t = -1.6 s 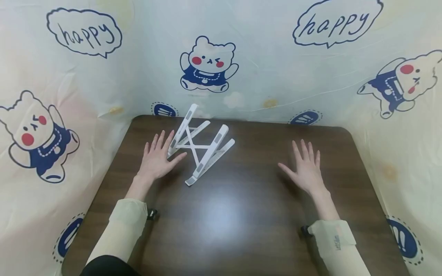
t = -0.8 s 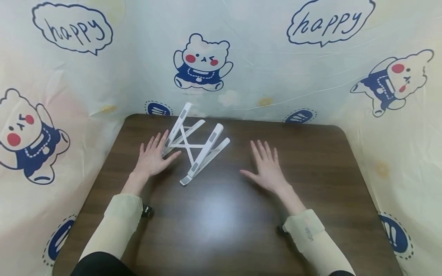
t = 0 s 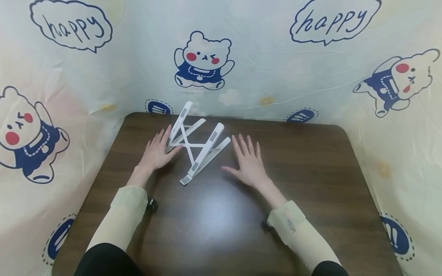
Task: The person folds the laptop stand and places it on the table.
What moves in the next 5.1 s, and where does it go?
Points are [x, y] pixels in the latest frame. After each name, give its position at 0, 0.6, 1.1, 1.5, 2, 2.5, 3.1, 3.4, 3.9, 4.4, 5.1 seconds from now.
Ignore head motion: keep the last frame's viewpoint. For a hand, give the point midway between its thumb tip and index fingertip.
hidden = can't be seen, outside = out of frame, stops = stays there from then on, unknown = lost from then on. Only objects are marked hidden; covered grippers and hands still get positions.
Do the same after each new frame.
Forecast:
white folding laptop stand: [195, 143] [195, 143] [195, 143] [199, 143] [204, 144] [208, 144] [214, 145] [217, 144] [218, 145] [222, 146] [228, 147]
left hand: [169, 135] [171, 131] [172, 132] [175, 132] [175, 133] [179, 135] [184, 138] [187, 139] [188, 141] [192, 142] [201, 144]
right hand: [221, 152] [208, 151] [206, 151] [207, 147] [212, 146] [217, 143] [225, 143] [229, 143] [231, 143] [235, 143] [244, 143]

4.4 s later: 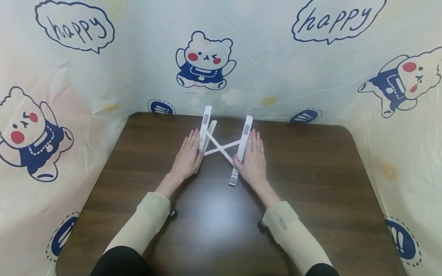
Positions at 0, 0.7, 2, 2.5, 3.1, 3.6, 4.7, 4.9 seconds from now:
white folding laptop stand: [224, 146] [230, 147] [236, 147] [237, 148] [238, 148] stops
left hand: [194, 142] [202, 144] [210, 145] [210, 147] [211, 150] [209, 156] [215, 157] [216, 157]
right hand: [237, 143] [245, 144] [252, 144] [253, 143] [253, 149] [252, 160] stops

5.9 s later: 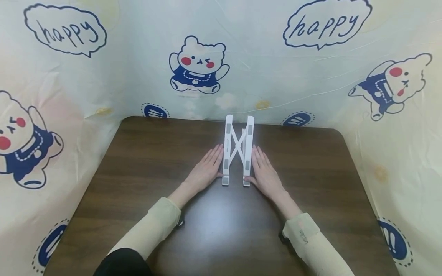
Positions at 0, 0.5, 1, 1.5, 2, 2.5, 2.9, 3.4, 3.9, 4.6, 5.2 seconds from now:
left hand: [218, 163] [220, 164] [222, 164] [224, 165] [225, 165] [224, 168] [228, 168] [231, 169] [231, 170] [225, 172] unknown

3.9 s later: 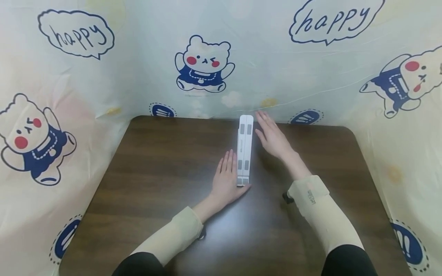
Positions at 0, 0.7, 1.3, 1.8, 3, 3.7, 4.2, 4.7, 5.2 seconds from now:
right hand: [250, 121] [243, 122] [247, 123] [254, 125] [268, 133] [266, 130] [266, 133] [268, 139] [269, 144]

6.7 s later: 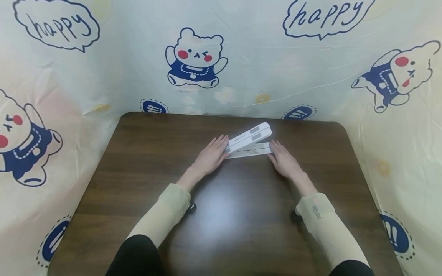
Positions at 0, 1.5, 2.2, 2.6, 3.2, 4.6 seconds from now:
left hand: [223, 146] [225, 142] [233, 139] [236, 138] [239, 139] [231, 143]
right hand: [263, 148] [266, 151] [264, 153] [263, 155] [262, 157] [258, 167]

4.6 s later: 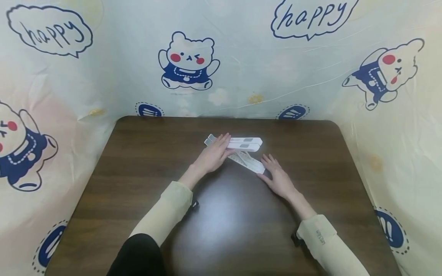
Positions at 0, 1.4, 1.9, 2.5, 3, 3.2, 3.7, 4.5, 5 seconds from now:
left hand: [226, 143] [243, 146] [245, 146] [248, 147] [248, 149] [247, 148] [242, 149] [239, 148] [237, 147]
right hand: [253, 166] [253, 171] [252, 174] [250, 176] [249, 179] [250, 179] [249, 178] [246, 177] [245, 178]

